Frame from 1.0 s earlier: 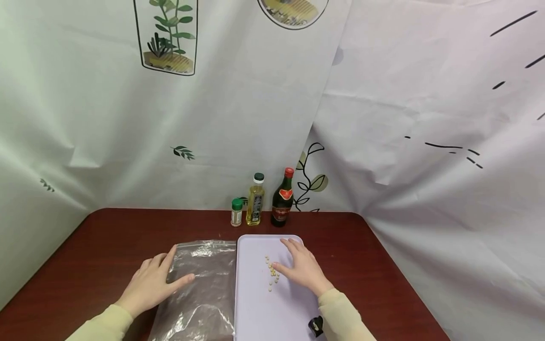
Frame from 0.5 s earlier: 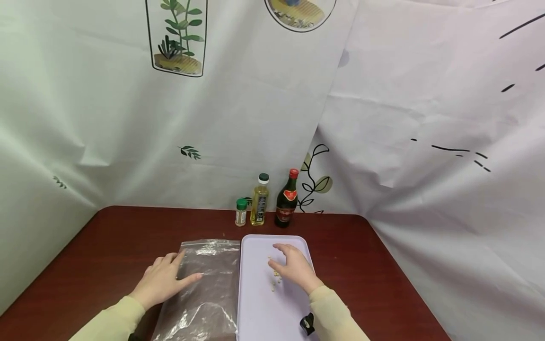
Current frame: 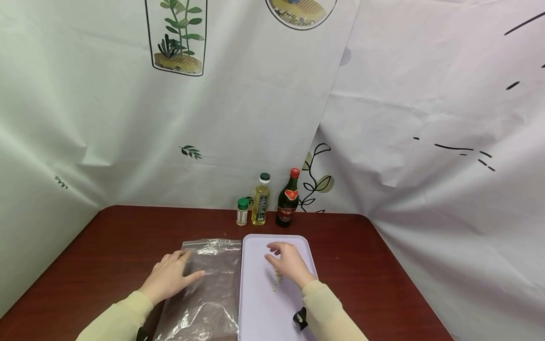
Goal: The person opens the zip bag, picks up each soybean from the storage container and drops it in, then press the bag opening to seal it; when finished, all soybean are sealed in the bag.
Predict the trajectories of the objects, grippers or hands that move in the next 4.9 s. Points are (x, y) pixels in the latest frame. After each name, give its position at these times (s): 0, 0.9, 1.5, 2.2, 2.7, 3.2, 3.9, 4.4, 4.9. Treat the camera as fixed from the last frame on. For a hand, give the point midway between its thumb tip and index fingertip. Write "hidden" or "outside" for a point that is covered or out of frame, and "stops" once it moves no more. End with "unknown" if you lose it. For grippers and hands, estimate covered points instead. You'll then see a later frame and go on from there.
left hand: (192, 265) (190, 263) (191, 263) (191, 261) (194, 256) (195, 250) (196, 246) (199, 249) (203, 251)
right hand: (262, 254) (245, 254) (238, 252) (231, 249) (229, 249) (225, 249) (224, 250) (221, 252) (222, 256)

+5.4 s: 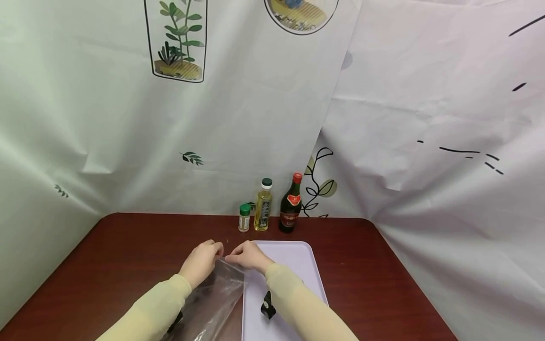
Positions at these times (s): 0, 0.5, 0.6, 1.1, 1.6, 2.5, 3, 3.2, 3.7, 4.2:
clear plastic zip bag: (206, 304) (204, 305) (203, 305) (196, 298) (189, 286) (187, 282) (190, 278) (187, 278) (185, 274) (186, 270)
left hand: (213, 261) (218, 263) (219, 263) (223, 264) (221, 267) (220, 262) (222, 269) (221, 270) (220, 269) (219, 264)

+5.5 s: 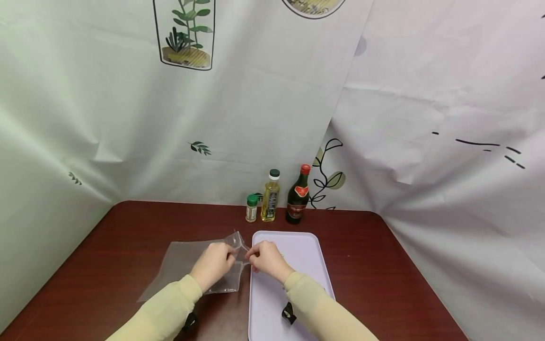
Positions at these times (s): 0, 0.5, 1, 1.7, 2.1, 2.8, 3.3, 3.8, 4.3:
left hand: (228, 261) (229, 264) (227, 264) (228, 262) (226, 263) (224, 262) (223, 263) (219, 259) (217, 256)
right hand: (244, 262) (242, 264) (246, 265) (244, 267) (247, 265) (250, 265) (251, 264) (253, 263) (256, 263)

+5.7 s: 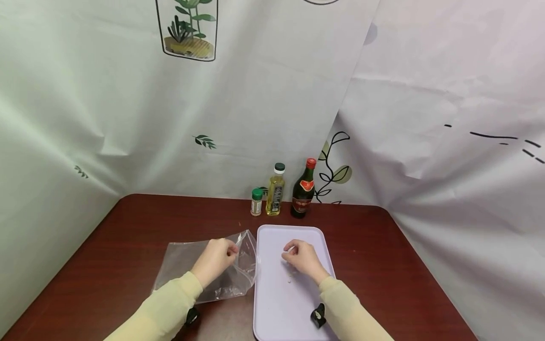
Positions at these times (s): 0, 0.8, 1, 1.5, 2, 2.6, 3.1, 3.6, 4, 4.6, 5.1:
small yellow soybean: hidden (297, 269) (297, 269) (297, 270) (296, 269) (281, 264) (265, 266) (259, 268) hidden hidden hidden
right hand: (281, 256) (297, 271) (297, 272) (297, 273) (294, 272) (278, 269) (261, 269) (256, 272) (257, 270) (275, 266) (290, 270)

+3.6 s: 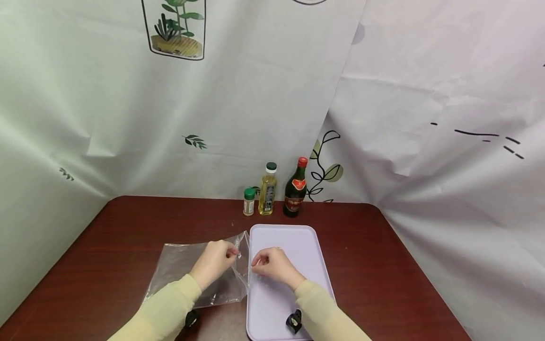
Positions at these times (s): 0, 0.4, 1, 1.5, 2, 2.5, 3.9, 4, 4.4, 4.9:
small yellow soybean: hidden hidden hidden hidden (288, 271) (288, 272) (281, 267) (278, 267) (268, 265) (262, 265)
right hand: (248, 272) (250, 270) (268, 266) (282, 269) (288, 273) (287, 273) (279, 270) (277, 270) (266, 269) (259, 268)

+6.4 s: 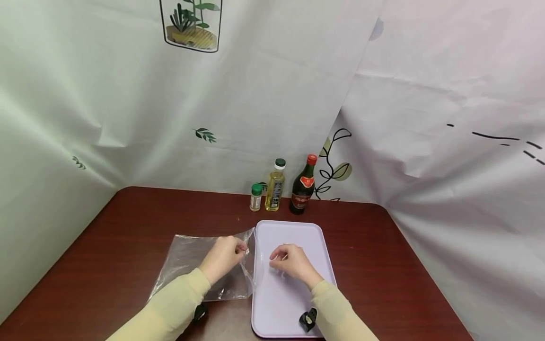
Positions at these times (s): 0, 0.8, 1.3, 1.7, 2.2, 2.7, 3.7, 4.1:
small yellow soybean: hidden (290, 270) (290, 270) (292, 270) (291, 268) (285, 263) (262, 263) hidden
right hand: (267, 266) (289, 266) (290, 273) (290, 273) (290, 273) (283, 265) (258, 267) (259, 267)

